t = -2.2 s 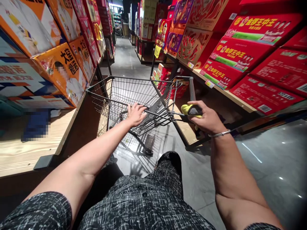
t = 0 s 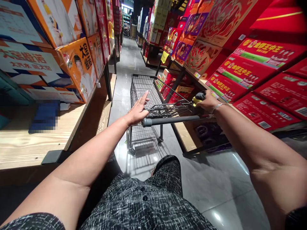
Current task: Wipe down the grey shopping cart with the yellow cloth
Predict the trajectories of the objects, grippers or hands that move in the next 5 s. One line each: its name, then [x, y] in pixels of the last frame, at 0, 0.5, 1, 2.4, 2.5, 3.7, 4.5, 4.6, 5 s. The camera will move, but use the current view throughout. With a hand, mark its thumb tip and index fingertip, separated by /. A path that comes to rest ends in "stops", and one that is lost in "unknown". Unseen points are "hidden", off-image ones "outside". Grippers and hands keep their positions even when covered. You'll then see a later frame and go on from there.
grey wire shopping cart: [151, 105] [151, 105] [151, 105] [157, 105] [157, 105] [157, 104] [147, 99] stops
yellow cloth: [199, 99] [167, 107] [183, 93] [213, 114] [210, 114] [190, 112] [174, 100] [173, 98] [176, 102]
left hand: [145, 113]/[149, 90] [146, 112]/[149, 90] [143, 111]/[146, 90] [138, 107]/[146, 93] [139, 107]/[147, 94] [142, 100]/[141, 99] [161, 117]/[163, 111] stops
right hand: [193, 102]/[200, 97] [166, 115]/[166, 109] [185, 102]/[180, 94] [204, 116]/[209, 112] [204, 114]/[208, 111] [186, 118]/[188, 111] [172, 104]/[171, 101] [171, 102]/[171, 100] [174, 104]/[174, 102]

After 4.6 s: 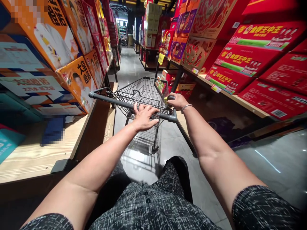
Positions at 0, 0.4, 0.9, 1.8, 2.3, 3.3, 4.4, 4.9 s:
grey wire shopping cart: [141, 102] [140, 103] [146, 103] [157, 107] [159, 113] [151, 128] [157, 121] [157, 121]
yellow cloth: [169, 98] [171, 102] [164, 107] [158, 110] [150, 110] [138, 111] [149, 106] [145, 106]
left hand: [158, 120]/[159, 113] [158, 120]/[160, 111] [146, 107]/[148, 110] [142, 113]/[138, 107] [129, 108]/[127, 103] [124, 114]/[132, 105] [150, 96]/[150, 101] [147, 97]/[146, 101]
right hand: [167, 103]/[167, 101] [169, 104]/[170, 102] [160, 110]/[162, 105] [158, 114]/[157, 108] [148, 113]/[149, 110] [137, 104]/[138, 103] [151, 99]/[149, 102] [150, 100]/[155, 95]

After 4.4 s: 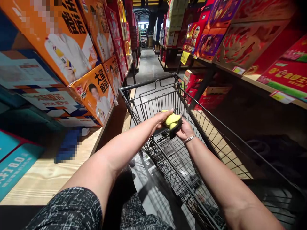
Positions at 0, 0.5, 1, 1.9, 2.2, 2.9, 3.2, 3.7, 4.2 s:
grey wire shopping cart: [185, 150] [185, 150] [185, 150] [176, 140] [177, 139] [178, 137] [178, 137] [179, 139] [181, 142]
yellow cloth: [173, 121] [167, 121] [165, 110] [166, 133] [173, 94] [191, 99] [187, 113] [178, 133] [155, 148]
right hand: [176, 113]/[172, 116] [175, 116]/[180, 107] [167, 109]/[171, 103] [166, 136]/[162, 136] [171, 103]/[170, 95] [187, 106]/[183, 105] [181, 117]/[178, 116] [177, 138]/[173, 136] [153, 150]/[150, 144]

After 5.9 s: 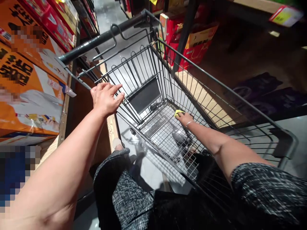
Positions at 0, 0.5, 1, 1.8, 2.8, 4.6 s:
grey wire shopping cart: [168, 121] [167, 123] [167, 119] [166, 123] [161, 122] [149, 121]
yellow cloth: [178, 114] [158, 143] [150, 136] [207, 99] [157, 152] [177, 152]
left hand: [123, 92]/[123, 86] [122, 90]/[121, 85] [121, 88]/[118, 83] [120, 87]/[119, 82] [110, 79]/[111, 85] [132, 111]/[139, 108]
right hand: [180, 118]/[176, 116] [159, 149]/[151, 141] [156, 144]/[147, 138] [197, 110]/[196, 111] [163, 162]/[152, 144] [175, 158]/[172, 148]

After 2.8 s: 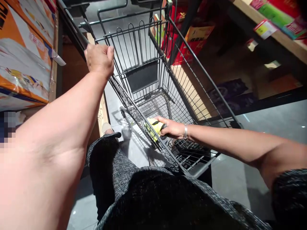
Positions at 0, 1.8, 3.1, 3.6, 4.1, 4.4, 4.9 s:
grey wire shopping cart: [158, 105] [151, 100] [156, 101] [158, 100] [157, 100] [160, 99] [165, 103]
yellow cloth: [155, 128] [167, 134] [196, 139] [189, 92] [184, 117] [179, 136] [223, 103]
left hand: [114, 50]/[113, 58] [136, 87]/[142, 86] [137, 89]/[141, 89] [137, 91]/[143, 87] [141, 95]/[144, 95] [144, 97]/[142, 103] [195, 134]/[189, 110]
right hand: [161, 136]/[151, 122] [165, 139]/[164, 131] [205, 141]/[191, 141] [187, 103]/[188, 106] unknown

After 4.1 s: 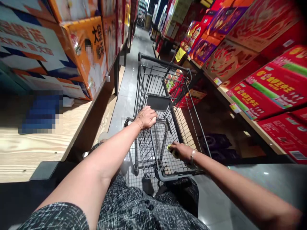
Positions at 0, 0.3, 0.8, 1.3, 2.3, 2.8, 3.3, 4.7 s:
grey wire shopping cart: [166, 125] [168, 125] [172, 128] [184, 126] [200, 140] [205, 139] [206, 139] [173, 119]
yellow cloth: [181, 145] [176, 158] [210, 145] [182, 118] [148, 151] [169, 140] [140, 147] [171, 116]
left hand: [156, 118]/[157, 118] [158, 120]/[154, 124] [190, 157]/[187, 139] [140, 120]/[140, 108] [138, 143]/[157, 130] [145, 159]/[155, 143] [137, 153]/[154, 134] [137, 120]/[138, 116]

